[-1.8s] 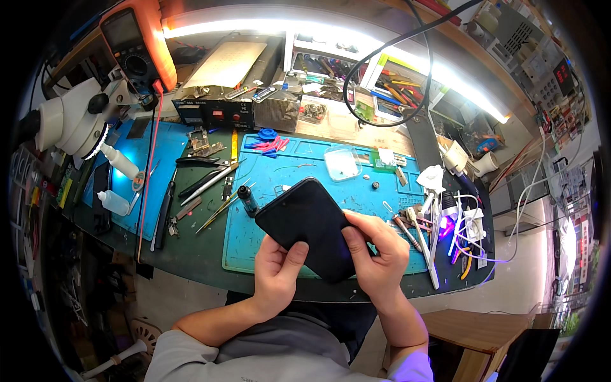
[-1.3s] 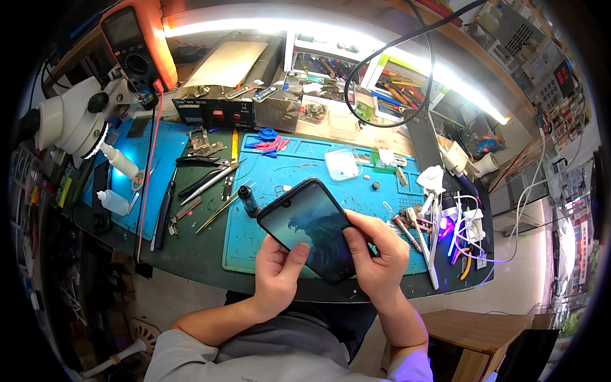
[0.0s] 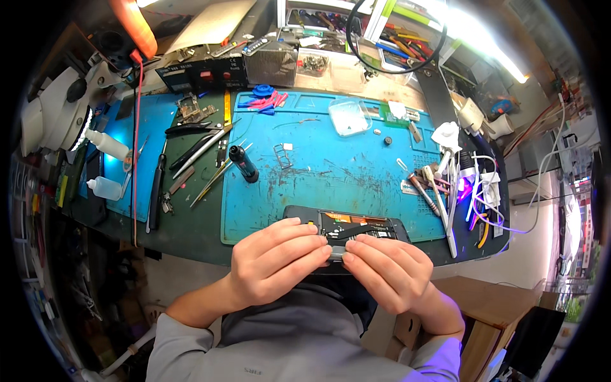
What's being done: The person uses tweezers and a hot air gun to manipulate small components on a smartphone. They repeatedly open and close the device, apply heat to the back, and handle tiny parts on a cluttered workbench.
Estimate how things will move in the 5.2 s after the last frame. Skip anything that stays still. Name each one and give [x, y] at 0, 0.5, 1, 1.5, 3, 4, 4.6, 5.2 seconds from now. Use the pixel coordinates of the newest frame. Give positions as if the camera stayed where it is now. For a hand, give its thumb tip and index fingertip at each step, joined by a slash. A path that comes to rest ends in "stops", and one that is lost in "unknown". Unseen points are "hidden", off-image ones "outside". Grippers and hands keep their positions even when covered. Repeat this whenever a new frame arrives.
black smartphone body: [347, 234] [346, 235] [342, 214] [342, 206] [348, 225] stops
black phone midframe: [347, 232] [346, 234] hidden hidden [351, 207] [349, 209] [345, 206] [345, 203]
left hand: [322, 257]/[326, 246] [317, 264]/[325, 254] [329, 215]/[334, 198] [330, 205]/[333, 189] [327, 213]/[336, 201] [328, 211]/[335, 198] [324, 211]/[329, 185] [325, 209]/[331, 181]
right hand: [358, 262]/[353, 252] [357, 268]/[353, 260] [368, 221]/[359, 201] [370, 213]/[357, 193] [363, 214]/[362, 195] [362, 215]/[352, 198] stops

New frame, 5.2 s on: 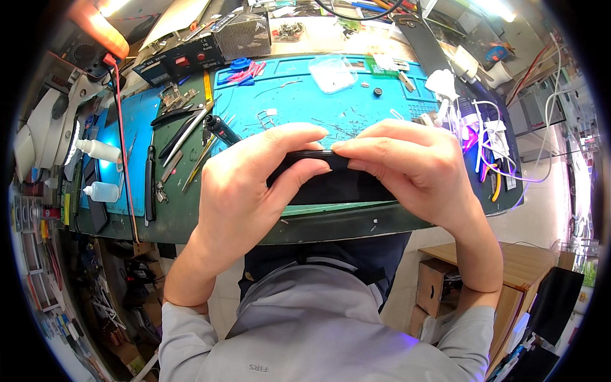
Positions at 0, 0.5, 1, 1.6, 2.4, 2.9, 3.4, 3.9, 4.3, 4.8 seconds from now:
black smartphone body: [338, 179] [337, 168] [337, 169] [336, 165] [338, 164] [345, 159] [346, 157] [353, 155] [407, 84] [403, 63]
black phone midframe: [334, 156] [333, 151] [331, 148] [331, 148] [333, 162] [340, 156] [341, 153] [404, 110] [459, 98] [443, 109]
left hand: [314, 166]/[314, 133] [323, 160]/[320, 127] [315, 161]/[316, 118] [312, 159]/[314, 119] [299, 164]/[324, 160] [308, 148]/[331, 139] [285, 134]/[330, 131] [326, 145]/[344, 138] [396, 66]/[405, 71] [386, 37]/[414, 47]
right hand: [360, 164]/[343, 147] [368, 160]/[343, 142] [372, 157]/[339, 142] [368, 157]/[339, 141] [347, 214]/[332, 193] [375, 145]/[375, 139] [384, 140]/[378, 138] [443, 105]/[434, 101] [494, 104]/[481, 98] [483, 117]/[475, 112]

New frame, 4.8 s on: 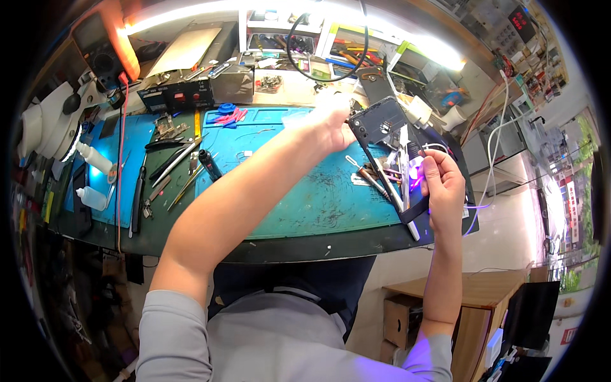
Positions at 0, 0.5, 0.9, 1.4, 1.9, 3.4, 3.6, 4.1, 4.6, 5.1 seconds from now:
black phone midframe: [391, 153] [305, 186] [299, 192] [311, 210] [311, 210] [394, 103] [387, 96] [382, 100] stops
left hand: [349, 92]/[372, 100] [263, 202]/[248, 162] [252, 197]/[256, 176] [256, 213]/[265, 204] [256, 214]/[266, 201] [207, 223]/[204, 198] [185, 207]/[171, 181] [204, 186]/[179, 146] [205, 181]/[173, 144] [199, 181]/[172, 146]
right hand: [426, 156]/[420, 153] [344, 183]/[347, 174] [337, 192]/[338, 185] [311, 230]/[304, 212] [308, 217]/[304, 207] [417, 114]/[417, 107] [395, 106]/[399, 101] [415, 180]/[417, 177] [442, 183]/[445, 177] [421, 206]/[422, 205]

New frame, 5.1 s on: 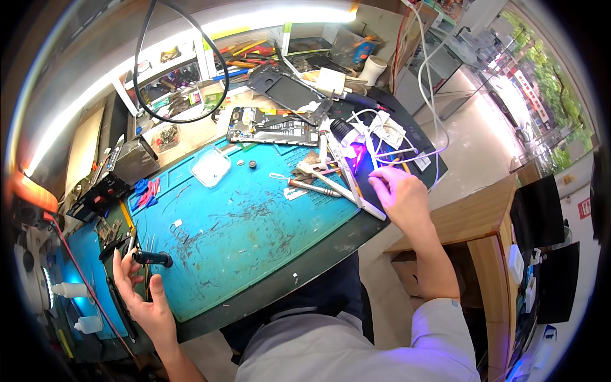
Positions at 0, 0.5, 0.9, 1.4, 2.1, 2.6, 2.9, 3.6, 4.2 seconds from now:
metal tweezers with yellow grip: [145, 281] [145, 281] [145, 281] [148, 270] [244, 212] [236, 216] [241, 225] [272, 206] [277, 211]
left hand: [153, 272]/[116, 250] [155, 273]/[117, 252] [160, 359]/[148, 352] [150, 294]/[132, 273] [228, 269]/[204, 239] [219, 270]/[190, 229] [233, 283]/[223, 251] [238, 286]/[231, 255] [225, 309]/[225, 282]
right hand: [374, 179]/[376, 178] [387, 177]/[391, 176] [359, 181]/[361, 162] [384, 188]/[385, 169] [242, 227]/[238, 223] [239, 230]/[233, 226] [247, 240]/[238, 233] [262, 227]/[253, 218] [268, 239]/[255, 215]

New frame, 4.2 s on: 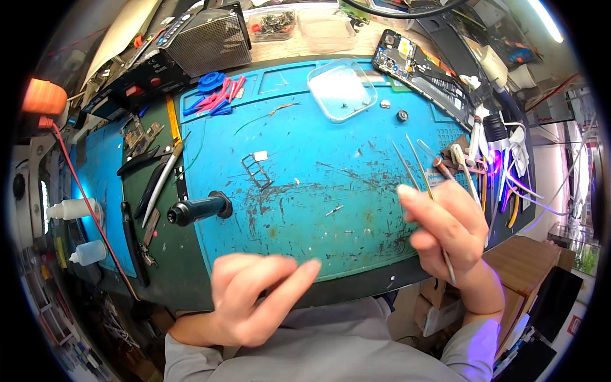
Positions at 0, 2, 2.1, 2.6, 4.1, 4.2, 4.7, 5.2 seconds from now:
metal tweezers with yellow grip: [430, 205] [376, 195] [374, 194] [446, 206] [442, 305] [441, 304] [418, 286] [424, 309]
black glue syringe with red label: [200, 208] [217, 201] [216, 200] [213, 208] [291, 256] [293, 255] [331, 271] [290, 251]
left hand: [286, 288]/[308, 264] [230, 207]/[221, 177] [229, 207]/[221, 177] [232, 214]/[224, 183] [230, 243]/[258, 222] [232, 241]/[261, 219] [266, 255]/[284, 236] [252, 254]/[261, 229]
right hand: [397, 234]/[400, 198] [367, 200]/[360, 194] [367, 199]/[359, 194] [424, 249]/[414, 187] [412, 286]/[411, 266] [410, 284]/[408, 261] [345, 281]/[364, 247] [373, 286]/[392, 263]

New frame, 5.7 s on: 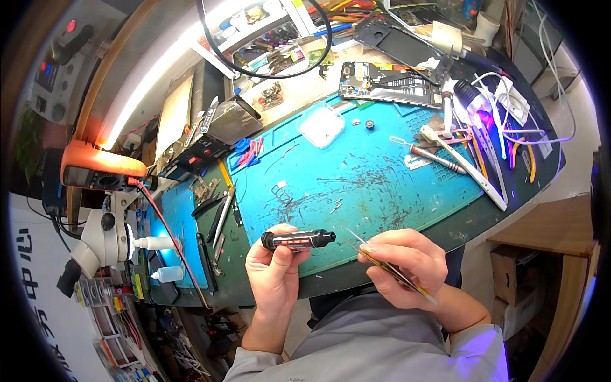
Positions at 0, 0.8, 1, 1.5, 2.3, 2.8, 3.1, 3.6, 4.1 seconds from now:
metal tweezers with yellow grip: [391, 268] [390, 268] [390, 268] [390, 267] [391, 269] [391, 267] [403, 260] [384, 268] [362, 264]
black glue syringe with red label: [298, 240] [299, 240] [299, 240] [299, 239] [299, 240] [300, 241] [299, 237] [355, 263] [278, 229]
left hand: [280, 251]/[287, 230] [281, 251]/[288, 230] [281, 251]/[288, 230] [281, 250]/[287, 229] [278, 247]/[286, 226] [280, 250]/[288, 231] [266, 246]/[287, 227] [304, 280]/[335, 264] [279, 238]/[263, 219]
right hand: [364, 270]/[366, 249] [362, 270]/[364, 250] [362, 270]/[364, 249] [363, 269]/[366, 248] [364, 270]/[366, 249] [364, 268]/[367, 247] [371, 252]/[377, 227] [343, 287]/[349, 250] [326, 248]/[317, 216]

